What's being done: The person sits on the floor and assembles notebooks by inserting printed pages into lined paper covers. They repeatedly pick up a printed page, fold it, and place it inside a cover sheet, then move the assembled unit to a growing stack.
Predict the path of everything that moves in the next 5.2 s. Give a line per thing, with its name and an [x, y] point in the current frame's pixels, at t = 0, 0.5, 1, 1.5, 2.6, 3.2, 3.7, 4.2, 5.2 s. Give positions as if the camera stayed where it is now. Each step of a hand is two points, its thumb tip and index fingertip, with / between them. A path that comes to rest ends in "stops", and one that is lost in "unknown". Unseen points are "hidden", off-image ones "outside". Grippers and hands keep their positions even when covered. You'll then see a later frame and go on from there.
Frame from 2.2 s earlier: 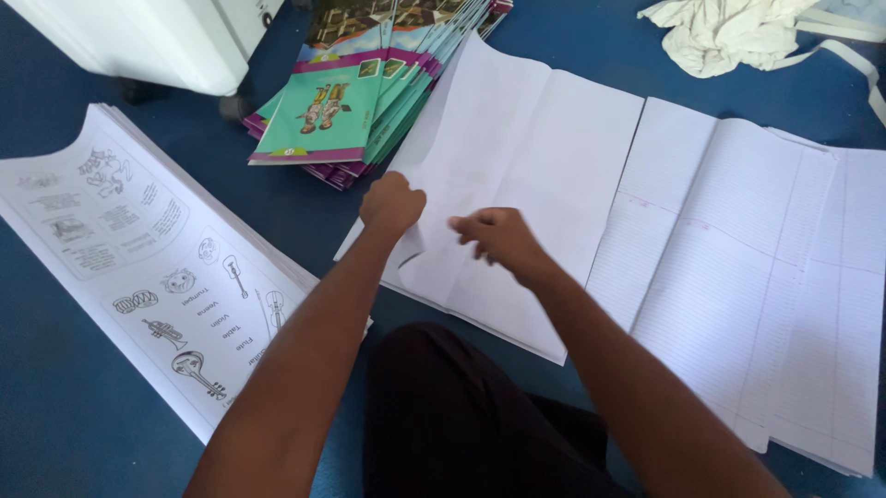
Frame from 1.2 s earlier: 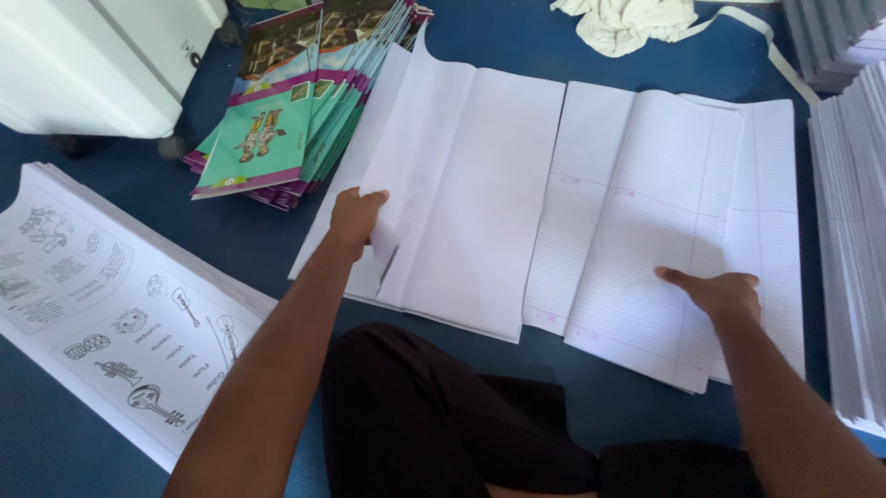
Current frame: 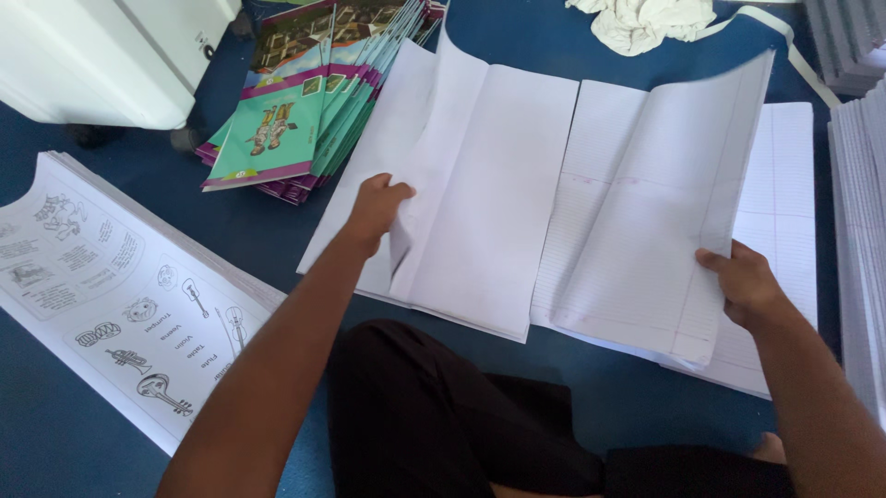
printed sheet with instrument drawings and blank reverse: [451, 191] [476, 161] [495, 172] [498, 162] [737, 115] [687, 176] [646, 211] [648, 212] [651, 218]
folded bundle of lined paper: [658, 221] [557, 191] [543, 193] hidden hidden hidden hidden hidden hidden
left hand: [412, 192]/[410, 194] [468, 202]/[468, 201] [460, 189]/[456, 210] [436, 200]/[433, 205] [635, 146]/[650, 144] [604, 202]/[616, 201] [582, 237]/[586, 235] [586, 235]/[591, 238] [599, 250]/[598, 247]
right hand: [701, 249]/[709, 248] [588, 218]/[585, 213] [523, 214]/[520, 209] [536, 200]/[531, 193] [788, 171]/[778, 152] [731, 211]/[723, 203] [692, 252]/[683, 258] [694, 248]/[675, 257] [684, 252]/[688, 258]

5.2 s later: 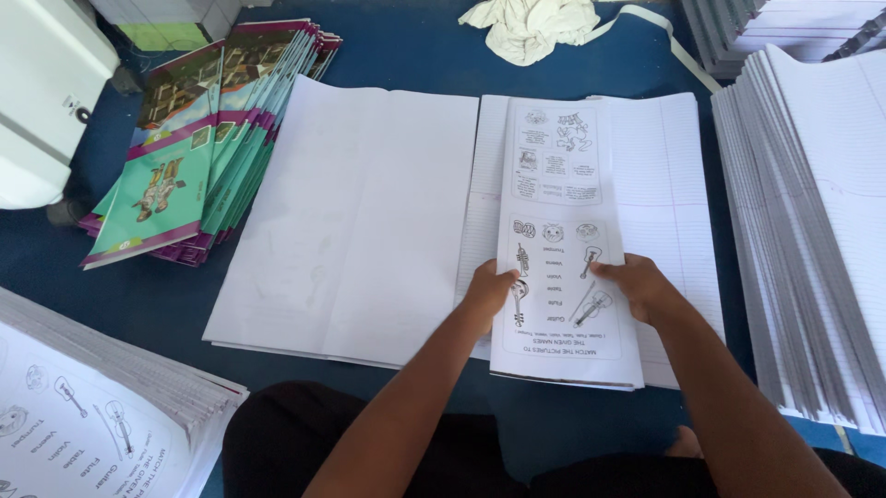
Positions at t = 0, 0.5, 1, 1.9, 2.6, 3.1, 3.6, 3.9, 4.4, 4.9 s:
printed sheet with instrument drawings and blank reverse: [559, 235] [559, 229] [572, 139] [587, 118] [583, 110] [581, 118] [576, 110] [522, 91] [322, 130] [56, 233]
left hand: [517, 274]/[518, 269] [504, 241]/[512, 244] [514, 150]/[518, 142] [512, 160]/[514, 142] [507, 175]/[512, 162] [500, 208]/[503, 201] [502, 210]/[508, 211] [464, 197]/[470, 191] [289, 240]/[305, 225] [48, 355]/[65, 324]
right hand: [592, 265]/[600, 268] [592, 260]/[595, 247] [603, 216]/[603, 192] [613, 175]/[626, 138] [603, 183]/[605, 161] [594, 214]/[598, 193] [597, 211]/[601, 185] [571, 186]/[567, 167] [406, 203]/[394, 173] [184, 264]/[171, 238]

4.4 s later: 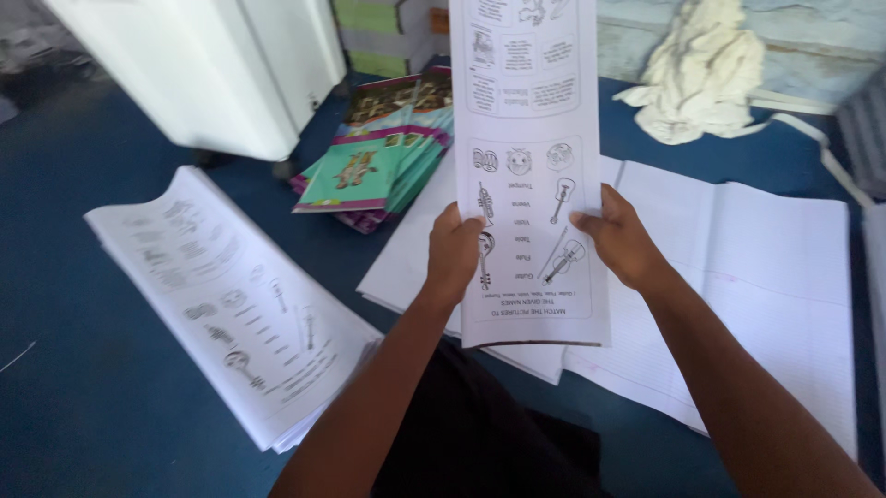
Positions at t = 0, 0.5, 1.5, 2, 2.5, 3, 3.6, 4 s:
printed sheet with instrument drawings and blank reverse: [529, 145] [364, 164] [250, 288] [252, 294] [246, 300] [247, 302] stops
left hand: [479, 217]/[490, 211] [314, 243]/[323, 228] [208, 327]/[212, 315] [208, 333]/[210, 328] [208, 348]/[149, 345] [202, 345]/[150, 349] [289, 272]/[253, 251] [452, 240]/[441, 219]
right hand: [574, 215]/[568, 191] [410, 211]/[401, 193] [284, 304]/[282, 270] [292, 309]/[287, 277] [299, 314]/[305, 273] [301, 312]/[310, 270] [376, 249]/[392, 229] [502, 261]/[513, 247]

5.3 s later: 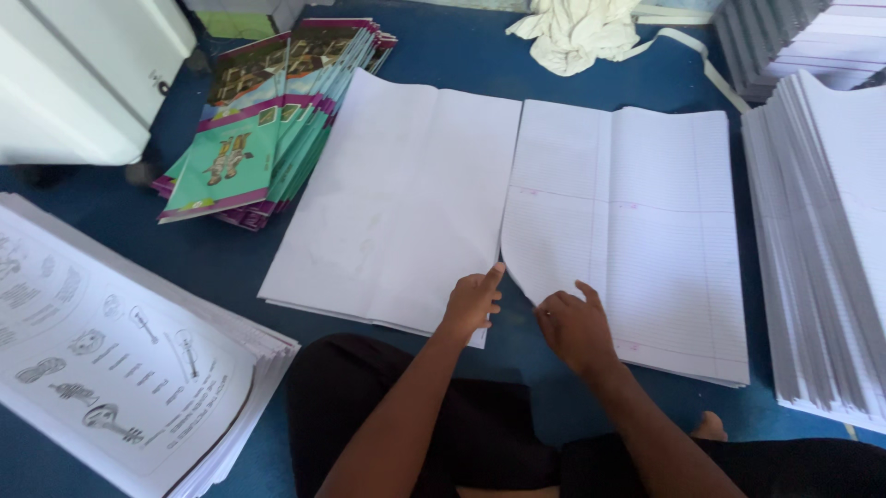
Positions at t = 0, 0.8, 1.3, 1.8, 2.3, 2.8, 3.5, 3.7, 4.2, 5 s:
large creased bundle of lined sheets: [612, 235] [618, 227] [625, 224] [630, 224] [631, 224] [634, 224] [633, 220] [635, 222] [644, 228] [643, 233]
folded bundle of lined paper: [851, 208] [851, 208] [851, 208] outside outside outside outside outside [844, 198] [730, 221]
left hand: [502, 265]/[498, 288] [509, 300]/[505, 274] [508, 300]/[502, 275] [512, 300]/[505, 272] [513, 301]/[507, 275] [514, 302]/[506, 274] [513, 299]/[504, 271] [513, 294]/[510, 271] [530, 285]/[534, 254] [592, 288]/[600, 252]
right hand: [539, 311]/[545, 314] [703, 267]/[718, 242] [856, 284]/outside [855, 258]/[866, 266] outside [873, 284]/outside outside outside [792, 237]/[794, 241] [702, 255]/[699, 253]

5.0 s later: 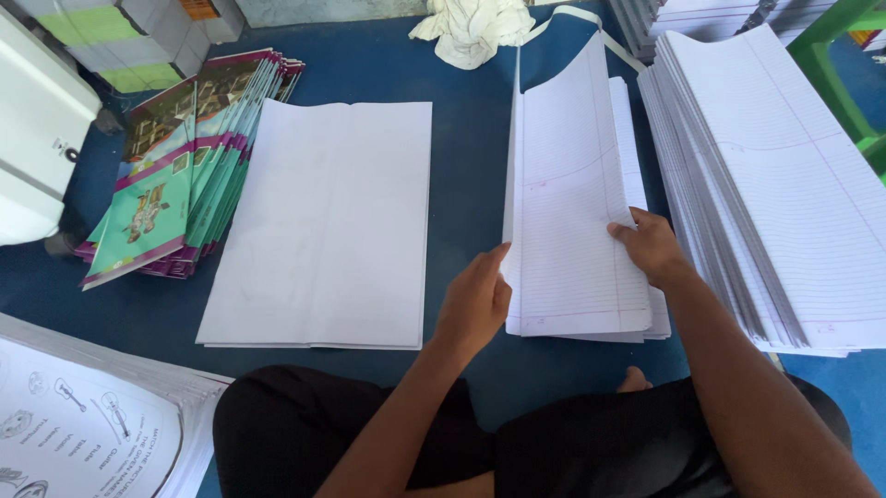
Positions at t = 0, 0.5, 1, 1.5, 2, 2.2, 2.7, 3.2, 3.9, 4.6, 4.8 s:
large creased bundle of lined sheets: [523, 221] [558, 205] [577, 212] [584, 211] [580, 213] [581, 214] [581, 210] [584, 205] [575, 209] [516, 180] [460, 181]
folded bundle of lined paper: [576, 201] [605, 207] hidden hidden hidden hidden hidden hidden hidden hidden hidden
left hand: [502, 279]/[505, 244] [561, 285]/[560, 250] [613, 310]/[613, 291] [537, 268]/[536, 261] [532, 296]/[528, 271] [529, 287]/[516, 264] [522, 265]/[526, 267] [531, 267]/[539, 263] [521, 275]/[523, 272] [359, 245]/[360, 244] [284, 260]/[281, 261]
right hand: [613, 226]/[614, 225] [610, 232]/[616, 228] [635, 213]/[618, 241] [619, 246]/[623, 251] [608, 249]/[623, 255] [611, 249]/[623, 252] [614, 243]/[636, 256] [619, 226]/[634, 242] [598, 241]/[610, 245] [541, 225]/[551, 218] [482, 223]/[492, 216]

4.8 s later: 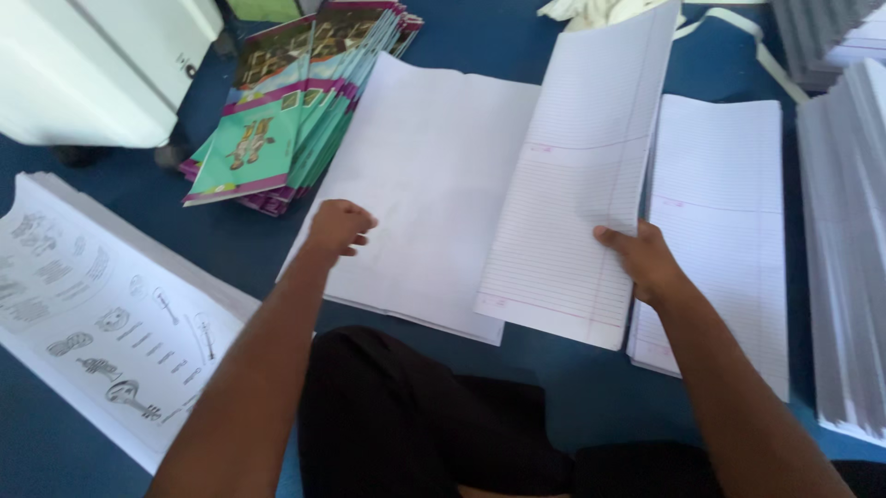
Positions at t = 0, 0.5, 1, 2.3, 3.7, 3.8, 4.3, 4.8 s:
large creased bundle of lined sheets: [579, 180] [476, 180] [471, 190] stops
left hand: [375, 222]/[371, 223] [331, 270]/[295, 252] [335, 271]/[295, 244] [313, 233]/[300, 232] [338, 249]/[313, 246] [339, 248]/[314, 242] [333, 238]/[317, 234] [317, 232]/[312, 229]
right hand: [595, 229]/[601, 223] [495, 221]/[500, 217] [486, 234]/[492, 230] stops

